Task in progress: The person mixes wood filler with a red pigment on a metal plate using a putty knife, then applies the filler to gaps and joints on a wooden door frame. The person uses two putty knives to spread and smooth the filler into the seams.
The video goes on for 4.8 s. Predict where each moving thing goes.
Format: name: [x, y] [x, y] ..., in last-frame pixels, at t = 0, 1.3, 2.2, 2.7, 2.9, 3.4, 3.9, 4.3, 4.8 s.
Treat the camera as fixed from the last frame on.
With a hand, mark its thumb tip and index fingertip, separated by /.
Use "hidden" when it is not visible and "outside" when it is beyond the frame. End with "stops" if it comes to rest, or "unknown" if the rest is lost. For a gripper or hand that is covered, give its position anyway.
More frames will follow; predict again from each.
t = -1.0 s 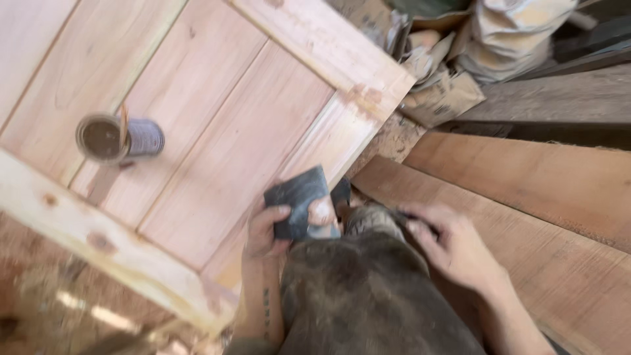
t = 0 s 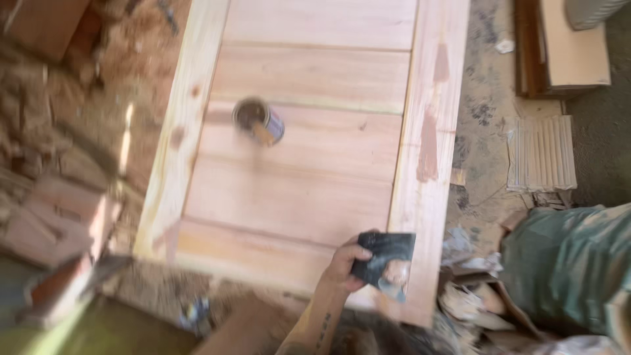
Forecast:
dark metal plate with blob of filler: [385, 262] [360, 231] [424, 217] [414, 233] [416, 234] [403, 215] [364, 236] [352, 276] [325, 243]
dark flat putty scraper: hidden [454, 193] [491, 203] [462, 222] [467, 227] [492, 234] [490, 194] [477, 196] [411, 222]
left hand: [370, 253]/[388, 231] [341, 243]/[334, 210] [411, 226]/[396, 208] [409, 247]/[393, 232] [410, 247]/[393, 231] [400, 228]/[387, 216] [359, 260]/[339, 242] [350, 299]/[328, 277] [327, 265]/[315, 248]
right hand: [509, 293]/[474, 279] [476, 201]/[451, 192] [510, 205]/[484, 197] [484, 218]/[461, 212] [485, 228]/[462, 222] [490, 229]/[479, 227] [488, 163]/[471, 187] [474, 142]/[444, 174] [418, 223]/[411, 225]

